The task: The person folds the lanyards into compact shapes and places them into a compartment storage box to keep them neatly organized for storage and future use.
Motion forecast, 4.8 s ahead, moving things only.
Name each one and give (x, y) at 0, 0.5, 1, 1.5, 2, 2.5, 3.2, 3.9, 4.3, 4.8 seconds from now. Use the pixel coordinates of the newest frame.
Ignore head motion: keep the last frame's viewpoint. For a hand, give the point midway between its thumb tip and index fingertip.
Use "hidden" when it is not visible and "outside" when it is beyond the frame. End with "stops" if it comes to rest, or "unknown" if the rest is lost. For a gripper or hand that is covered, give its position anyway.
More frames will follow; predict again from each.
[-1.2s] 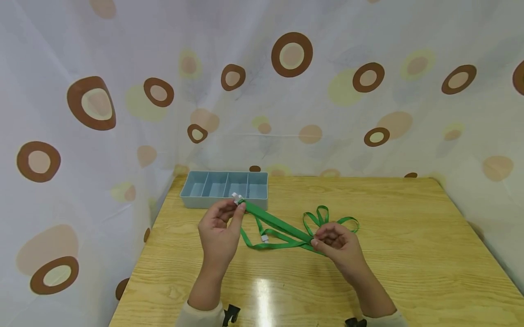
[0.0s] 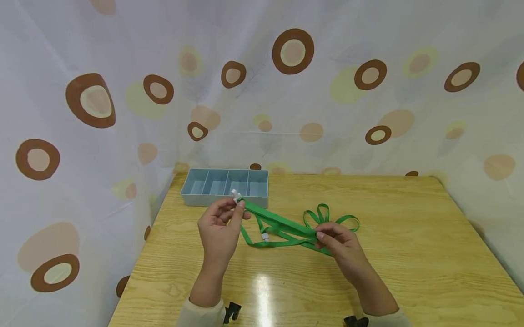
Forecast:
green lanyard with white clip: (276, 219) (277, 221) (275, 220) (277, 221) (279, 224) (278, 231) (284, 231) (287, 232) (287, 234) (282, 234)
left hand: (250, 201) (252, 201) (248, 199) (249, 200) (256, 203) (272, 211) (289, 223) (292, 230) stops
right hand: (320, 232) (321, 240) (318, 243) (322, 236) (323, 235) (307, 232) (295, 226) (296, 229) stops

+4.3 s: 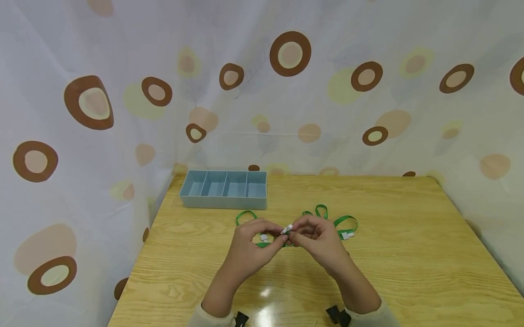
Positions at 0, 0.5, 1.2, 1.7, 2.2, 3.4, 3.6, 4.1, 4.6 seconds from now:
green lanyard with white clip: (286, 234) (281, 235) (280, 235) (280, 235) (290, 238) (291, 242) (291, 245) stops
left hand: (292, 233) (291, 235) (286, 225) (284, 225) (295, 238) stops
right hand: (295, 231) (291, 231) (294, 228) (290, 235) (293, 234) (294, 240) (294, 244) (294, 247) (294, 248)

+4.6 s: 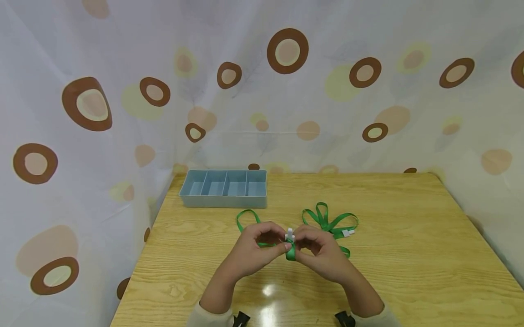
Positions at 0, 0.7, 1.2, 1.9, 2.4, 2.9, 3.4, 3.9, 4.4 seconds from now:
green lanyard with white clip: (291, 245) (292, 244) (289, 239) (289, 241) (289, 242) (284, 238) (268, 226) stops
left hand: (295, 238) (296, 238) (292, 234) (293, 231) (294, 234) (287, 231) (272, 221) stops
right hand: (294, 246) (295, 244) (298, 232) (297, 237) (296, 238) (294, 232) (286, 217) (274, 202) (268, 199)

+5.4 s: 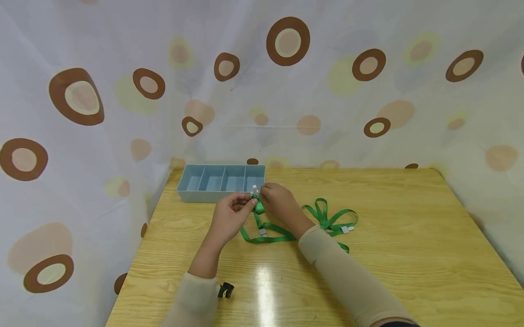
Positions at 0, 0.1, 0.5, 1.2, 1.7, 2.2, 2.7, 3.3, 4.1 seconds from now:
green lanyard with white clip: (258, 202) (254, 193) (250, 180) (259, 187) stops
left hand: (262, 199) (258, 190) (255, 177) (261, 181) (265, 196) (275, 220) (273, 230) (270, 234) (275, 221)
right hand: (268, 195) (268, 196) (269, 195) (267, 192) (267, 192) (272, 193) (273, 209) (274, 215) (282, 223)

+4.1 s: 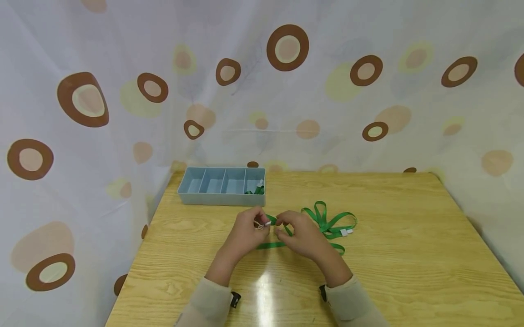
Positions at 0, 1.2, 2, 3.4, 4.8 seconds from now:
green lanyard with white clip: (278, 240) (279, 248) (291, 247) (298, 217) (284, 215)
left hand: (274, 223) (276, 216) (269, 211) (236, 200) (213, 193)
right hand: (281, 225) (277, 229) (298, 240) (337, 228) (363, 232)

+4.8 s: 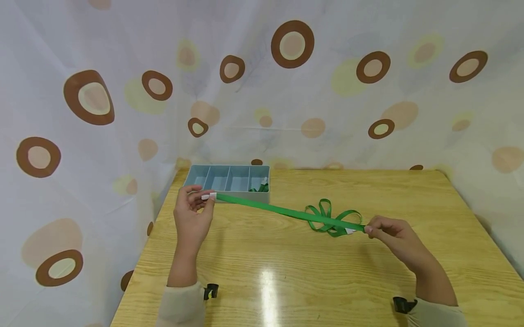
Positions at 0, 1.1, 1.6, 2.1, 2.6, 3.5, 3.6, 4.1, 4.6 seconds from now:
green lanyard with white clip: (288, 213) (292, 211) (292, 211) (294, 221) (287, 213) (289, 227) (289, 228) (284, 232) (278, 234)
left hand: (217, 191) (214, 192) (213, 191) (219, 192) (208, 192) (217, 193) (216, 193) (253, 196) (279, 211)
right hand: (369, 230) (379, 221) (384, 218) (377, 227) (377, 225) (365, 230) (365, 227) (328, 218) (287, 232)

